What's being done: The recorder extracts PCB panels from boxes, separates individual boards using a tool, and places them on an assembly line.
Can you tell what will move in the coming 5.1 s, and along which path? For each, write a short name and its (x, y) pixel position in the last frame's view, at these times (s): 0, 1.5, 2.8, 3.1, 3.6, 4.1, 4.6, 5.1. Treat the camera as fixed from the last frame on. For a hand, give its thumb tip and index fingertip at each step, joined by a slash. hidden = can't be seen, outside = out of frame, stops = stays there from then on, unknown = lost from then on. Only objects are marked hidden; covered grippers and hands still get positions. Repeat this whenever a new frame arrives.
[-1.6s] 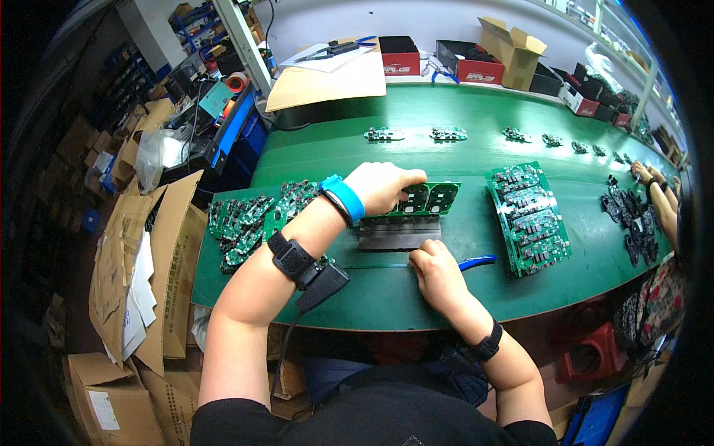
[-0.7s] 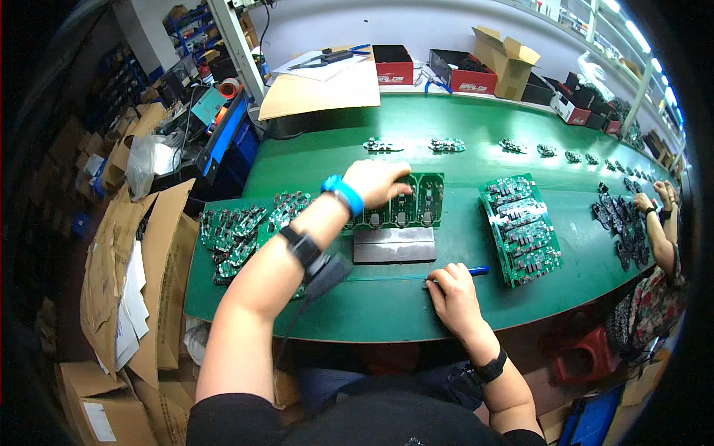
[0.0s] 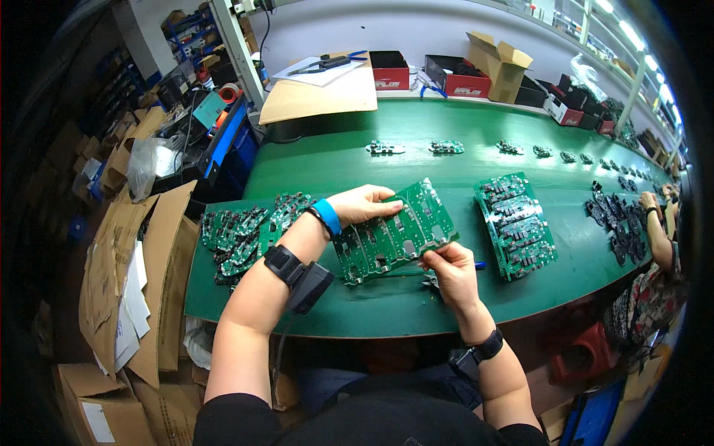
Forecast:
green four-board PCB panel: (393, 232) (385, 206) hidden hidden hidden hidden hidden hidden
small green circuit board: hidden hidden (332, 173) (288, 164) (297, 155) stops
pair of small green circuit boards: hidden (408, 204) (428, 223) (422, 229) (422, 225) (282, 203) (263, 225) (256, 234)
thin green PCB edge strip: (390, 271) (411, 297) (411, 297) (411, 297) (411, 297) (411, 297) (411, 297) (423, 275)
thin green PCB edge strip: hidden hidden (366, 255) (366, 255) (358, 256) (351, 256) (369, 267) hidden
left hand: (403, 207)/(405, 214) (378, 183)/(370, 177) (323, 143)/(311, 153) (267, 140)/(269, 156) (402, 204)/(403, 187) (291, 223)/(286, 197) (263, 223)/(250, 213) (416, 315)/(395, 269)
right hand: (424, 253)/(424, 255) (398, 185)/(407, 179) (423, 213)/(424, 204) (416, 220)/(418, 211) (422, 213)/(422, 209) (406, 248)/(405, 225) (415, 261)/(416, 253) (452, 313)/(464, 266)

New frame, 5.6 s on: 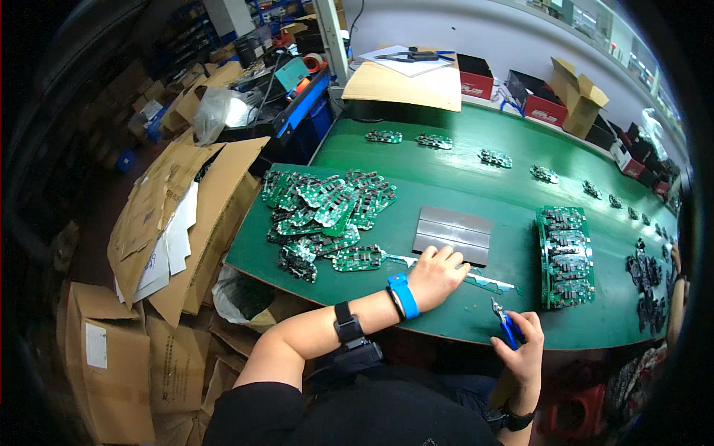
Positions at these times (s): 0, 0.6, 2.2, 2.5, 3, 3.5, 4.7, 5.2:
blue-handled cutting pliers: (505, 322) (559, 257) (489, 276) (451, 269) (459, 271) (462, 272) (468, 281) (472, 285)
green four-board PCB panel: (567, 256) (562, 236) (407, 271) (409, 285) (416, 292) (420, 294) (396, 291) (402, 287)
left hand: (456, 279)/(464, 267) (541, 237)/(545, 242) (384, 250)/(419, 249) (384, 267)/(411, 258) (394, 277)/(412, 262) (397, 279)/(415, 266) (362, 265)/(402, 264) (361, 260)/(407, 257)
right hand: (496, 341)/(509, 315) (538, 279)/(569, 254) (476, 289)/(487, 256) (459, 291)/(465, 250) (467, 293)/(470, 253) (469, 296)/(474, 255) (470, 305)/(477, 273) (471, 307)/(482, 274)

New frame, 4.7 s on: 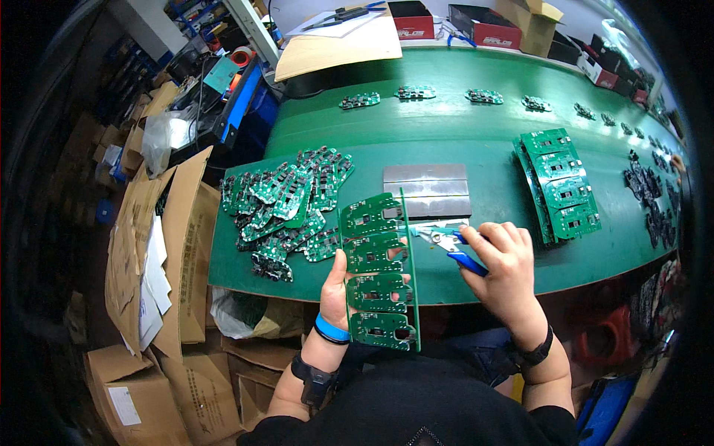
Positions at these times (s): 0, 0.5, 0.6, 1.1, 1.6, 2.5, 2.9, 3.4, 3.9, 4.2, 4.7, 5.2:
blue-handled cutting pliers: (454, 245) (459, 248) (468, 244) (434, 260) (435, 258) (451, 250) (467, 244) (429, 279) (429, 277) (430, 277) (460, 254) (454, 249)
green four-board PCB panel: (378, 271) (381, 266) (387, 260) (397, 260) (397, 260) (379, 265) (383, 256) (387, 250) (388, 249) (389, 250) (376, 256) (380, 260)
left hand: (339, 249)/(383, 236) (335, 244)/(385, 228) (339, 242)/(391, 231) (357, 245)/(386, 224) (358, 243)/(386, 222) (338, 241)/(384, 225) (335, 236)/(383, 219) (349, 232)/(380, 211) (352, 231)/(379, 209) (354, 230)/(382, 211) (332, 234)/(379, 221) (337, 238)/(383, 221)
right hand: (467, 265)/(465, 229) (469, 268)/(472, 229) (477, 264)/(483, 222) (452, 279)/(448, 236) (455, 279)/(448, 237) (463, 269)/(464, 234) (478, 264)/(482, 224) (450, 295)/(442, 255) (450, 295)/(442, 255) (453, 293)/(442, 254) (473, 274)/(472, 237) (467, 268)/(469, 230)

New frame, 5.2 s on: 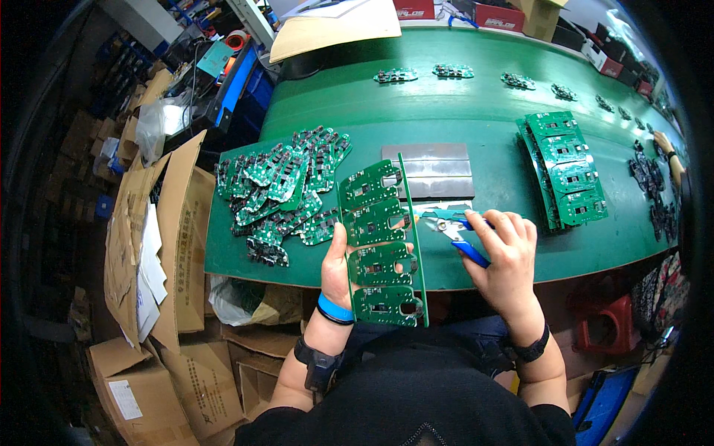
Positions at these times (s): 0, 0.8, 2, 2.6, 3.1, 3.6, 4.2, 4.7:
blue-handled cutting pliers: (457, 233) (430, 282) (430, 282) (428, 279) (428, 278) (429, 279) (427, 280) (451, 235)
green four-board PCB panel: (379, 243) (384, 222) hidden (382, 221) (382, 222) (382, 221) (385, 223) (380, 253)
left hand: (335, 221)/(383, 203) (338, 198)/(389, 187) unknown
right hand: (470, 254)/(473, 213) (457, 294)/(441, 258) (455, 296)/(440, 257) (453, 296)/(438, 253) (454, 293)/(439, 252) (456, 297)/(439, 256) (455, 290)/(438, 257) (462, 253)/(463, 219)

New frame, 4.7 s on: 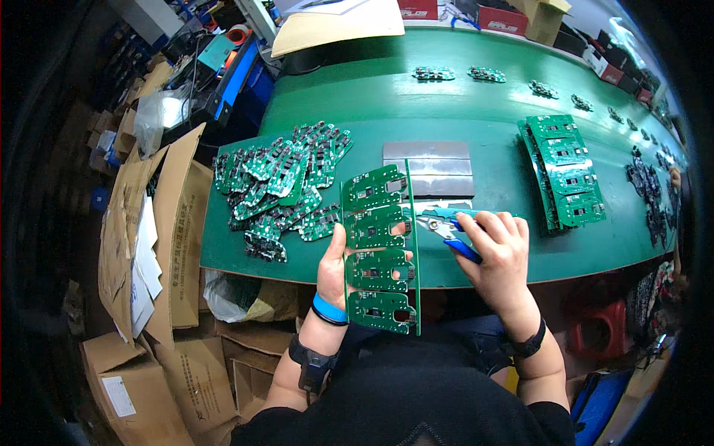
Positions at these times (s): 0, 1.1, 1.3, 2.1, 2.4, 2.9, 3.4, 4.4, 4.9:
blue-handled cutting pliers: (452, 233) (467, 248) stops
green four-board PCB panel: (379, 250) (380, 221) (404, 131) (442, 141) (423, 130) (424, 145) (423, 158) (422, 141) hidden
thin green PCB edge strip: hidden hidden hidden hidden (413, 207) (428, 204) (414, 206) stops
left hand: (337, 221)/(386, 207) (344, 192)/(380, 185) (408, 132)/(407, 102) (445, 145)/(449, 125) (440, 124)/(437, 97) (441, 120)/(430, 128) (432, 113)/(430, 123) (413, 119)/(406, 118) (381, 66)/(370, 71)
right hand: (461, 251)/(464, 217) (463, 221)/(467, 221) (453, 221)/(462, 222) (454, 211)/(461, 209) (458, 204)/(462, 201) (486, 187)/(483, 186) (461, 166)/(452, 149) (440, 119)/(446, 119) (462, 142)/(462, 132)

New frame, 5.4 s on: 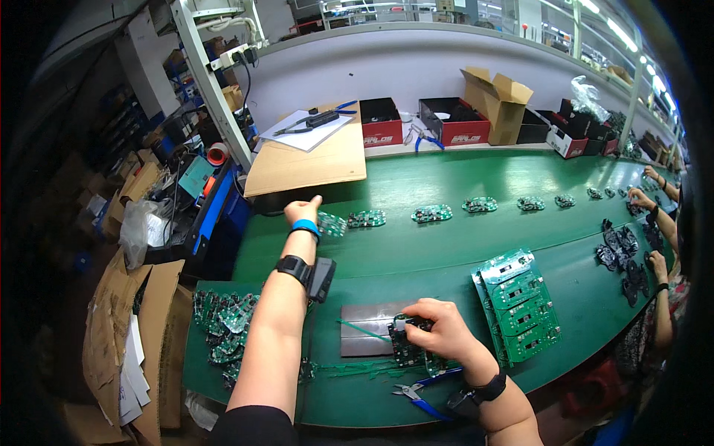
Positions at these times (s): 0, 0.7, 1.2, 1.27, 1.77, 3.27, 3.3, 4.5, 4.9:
green four-board PCB panel: (520, 304) (520, 304) (520, 304) (520, 304) (520, 304) (520, 304) (520, 304) (347, 367) (342, 372)
small green circuit board: (330, 224) (311, 238) stops
small green circuit board: (406, 341) (411, 328) (282, 223) (267, 223) (269, 232) (265, 243) stops
thin green PCB edge strip: (368, 331) (379, 337) (379, 336) (373, 334) (371, 335) (348, 401) stops
left hand: (320, 196)/(312, 205) (382, 297)/(381, 285) (276, 219)/(274, 212) (264, 219)/(261, 214) (261, 224)/(248, 228) (245, 310)/(232, 296) (243, 311)/(232, 297) (315, 357)/(352, 348) (312, 361)/(349, 355)
right hand: (406, 327)/(405, 313) (419, 316)/(419, 302) (409, 321)/(412, 317) (402, 339)/(409, 328) (408, 351)/(414, 344) (500, 320)/(531, 273) (501, 320)/(537, 269) (438, 408)/(457, 357) (442, 393)/(447, 362)

